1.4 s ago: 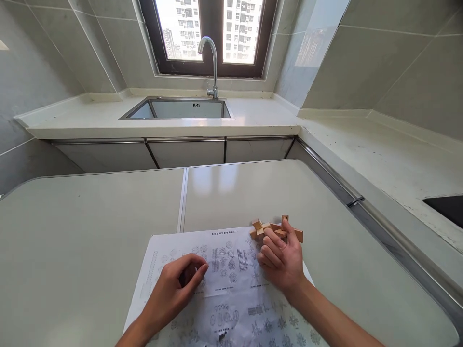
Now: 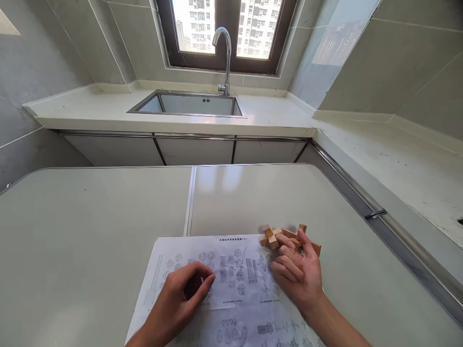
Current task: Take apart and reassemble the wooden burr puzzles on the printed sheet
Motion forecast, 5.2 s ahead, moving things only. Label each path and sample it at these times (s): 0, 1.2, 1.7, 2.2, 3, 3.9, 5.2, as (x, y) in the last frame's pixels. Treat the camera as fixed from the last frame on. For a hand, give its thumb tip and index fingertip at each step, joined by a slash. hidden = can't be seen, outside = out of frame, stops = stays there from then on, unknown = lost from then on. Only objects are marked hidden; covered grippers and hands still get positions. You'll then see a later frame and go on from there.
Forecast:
dark wooden slat with notched slot: (302, 231) (303, 231) (329, 248) (246, 256) (248, 269) (233, 236) (236, 236)
dark wooden slat with side notch: (313, 248) (313, 248) (321, 249) (262, 262) (246, 255) (226, 246) (230, 253)
dark wooden slat with oval slot: hidden hidden (325, 238) (252, 271) (243, 275) (225, 237) (227, 239)
left hand: (213, 278)/(210, 288) (214, 277)/(211, 288) (214, 279)/(212, 290) (221, 289)/(222, 264) (237, 287)/(248, 240) (231, 257)/(228, 224) (235, 270)/(231, 228)
right hand: (296, 231)/(295, 249) (293, 230)/(295, 249) (293, 238)/(296, 260) (241, 289)/(259, 311) (235, 298)/(263, 313) (240, 254)/(238, 262) (242, 248)/(242, 256)

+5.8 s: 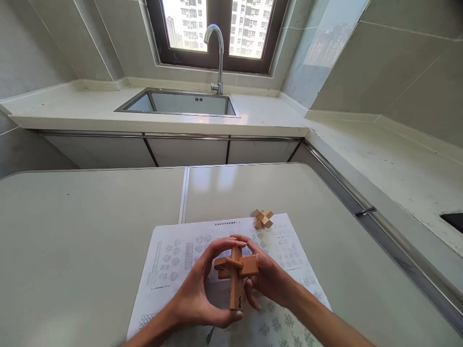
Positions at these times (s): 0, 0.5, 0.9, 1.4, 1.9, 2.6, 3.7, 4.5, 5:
dark wooden slat with notched slot: (244, 267) (241, 265) (231, 273) (228, 269) (224, 272) hidden hidden (224, 275) (224, 275)
dark wooden slat with side notch: (237, 280) (217, 258) (200, 235) (202, 237) (204, 241) (225, 267) (224, 262) (227, 258) (219, 253)
dark wooden slat with oval slot: (229, 263) (223, 249) (208, 230) (209, 232) (211, 236) (227, 250) (235, 239) (235, 242) (240, 238)
left hand: (238, 320)/(237, 245) (215, 279)/(223, 230) (191, 237)/(210, 223) (195, 237)/(214, 224) (199, 242)/(217, 226) (233, 290)/(228, 233) (231, 274)/(230, 232) (234, 263)/(249, 274) (224, 252)/(228, 269)
right hand: (250, 255)/(228, 239) (252, 247)/(230, 246) (226, 306)/(225, 251) (228, 292)/(225, 248) (227, 290)/(224, 251) (238, 264)/(234, 269) (245, 250)/(244, 256) (250, 248)/(250, 256) (248, 247)/(257, 263)

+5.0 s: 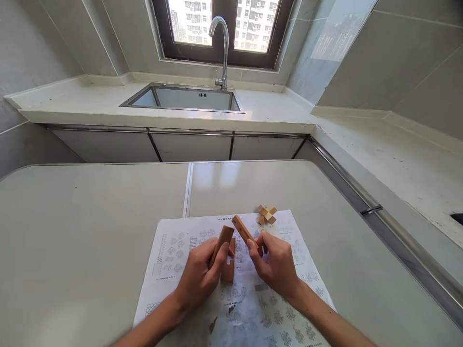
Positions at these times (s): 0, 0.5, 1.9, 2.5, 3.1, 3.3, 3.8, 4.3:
dark wooden slat with notched slot: (229, 264) (229, 264) (225, 258) (182, 241) (170, 239) stops
dark wooden slat with side notch: (222, 245) (217, 242) hidden (174, 226) (160, 249) stops
dark wooden slat with oval slot: (244, 231) (244, 238) (233, 253) (189, 233) (179, 229) stops
left hand: (228, 245)/(231, 262) (217, 244)/(217, 228) (238, 266)/(239, 234) (197, 235)/(190, 220) (217, 258)/(218, 250) (220, 264)/(222, 259) (222, 268)/(226, 265) (219, 266)/(224, 265)
right hand: (251, 241)/(259, 256) (250, 245)/(258, 258) (239, 252)/(244, 261) (238, 253)/(244, 263) (261, 229)/(260, 239) (268, 225)/(267, 227) (267, 222)/(268, 218) (264, 220)/(262, 215)

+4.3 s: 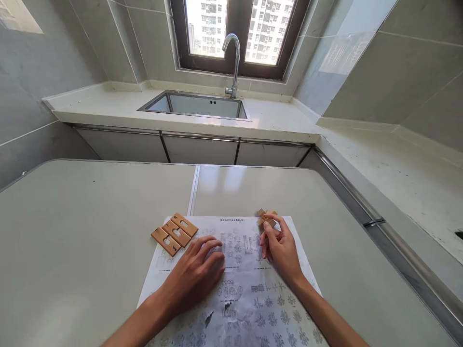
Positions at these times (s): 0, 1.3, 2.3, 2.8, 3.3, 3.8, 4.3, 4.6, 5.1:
light wooden notched block: (268, 219) (227, 262) (222, 279) (219, 270) (226, 273) (226, 275) (226, 275) (226, 273) (223, 270)
light wooden block with narrow notch: (268, 219) (227, 261) (228, 269) (221, 259) (235, 278) (237, 280) (237, 278) (237, 277) (234, 271)
light wooden block with wide notch: (268, 219) (223, 259) (214, 267) (221, 263) (220, 280) (220, 282) (221, 282) (220, 279) (217, 271)
left hand: (219, 262)/(224, 262) (226, 281)/(220, 237) (229, 300)/(221, 254) (226, 286)/(222, 250) (222, 282)/(231, 248) (223, 281)/(230, 254) (222, 284)/(229, 251) (223, 279)/(230, 250) (217, 266)/(228, 248)
right hand: (265, 222)/(263, 218) (238, 268)/(242, 282) (228, 272)/(227, 265) (228, 274)/(230, 262) (224, 294)/(225, 256) (227, 296)/(227, 257) (227, 294)/(226, 256) (227, 294)/(225, 255) (229, 289)/(231, 253)

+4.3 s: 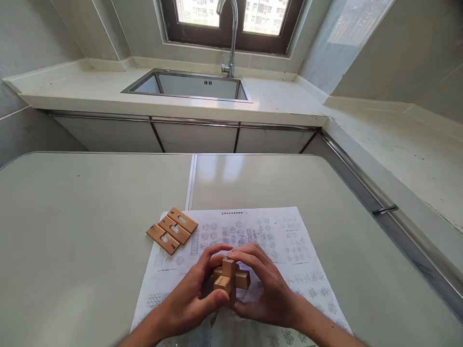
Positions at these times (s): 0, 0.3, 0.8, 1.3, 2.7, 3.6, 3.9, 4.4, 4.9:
light wooden notched block: (229, 276) (230, 274) (226, 271) (226, 273) (240, 267) (231, 256) stops
light wooden block with narrow notch: (241, 279) (241, 277) (238, 272) (239, 275) (238, 261) (221, 242) (237, 257) (242, 270) (244, 249)
light wooden block with wide notch: (224, 283) (223, 280) (219, 273) (220, 276) (232, 264) (223, 246) (235, 265) (227, 248) (219, 241)
left hand: (225, 292)/(231, 249) (227, 285)/(233, 248) (219, 271)/(230, 246) (223, 274)/(235, 248) (224, 268)/(230, 263) (212, 246)/(217, 253) (228, 267)/(228, 270) (219, 254)/(220, 257) (216, 253)/(215, 251)
right hand: (231, 295)/(228, 258) (231, 295)/(228, 257) (234, 295)/(235, 255) (224, 319)/(231, 252) (232, 286)/(239, 249) (233, 266)/(239, 231) (234, 270)/(237, 238) (237, 276)/(243, 247) (241, 263)/(242, 237)

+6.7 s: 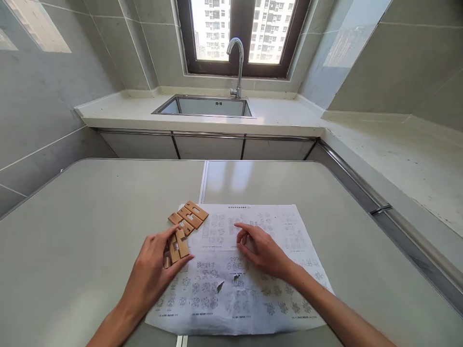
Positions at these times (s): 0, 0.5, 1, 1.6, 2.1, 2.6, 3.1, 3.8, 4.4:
light wooden block with wide notch: (167, 258) (163, 258) (159, 253) stops
left hand: (190, 254)/(179, 226) (185, 244)/(171, 226) (153, 216)/(155, 213) (163, 203)/(149, 212) (161, 208)/(151, 213) (161, 208)/(152, 214) (164, 208)/(154, 215) stops
right hand: (242, 245)/(233, 227) (242, 244)/(232, 232) (241, 243)/(231, 233) (242, 243)/(243, 248) (241, 243)/(253, 252) stops

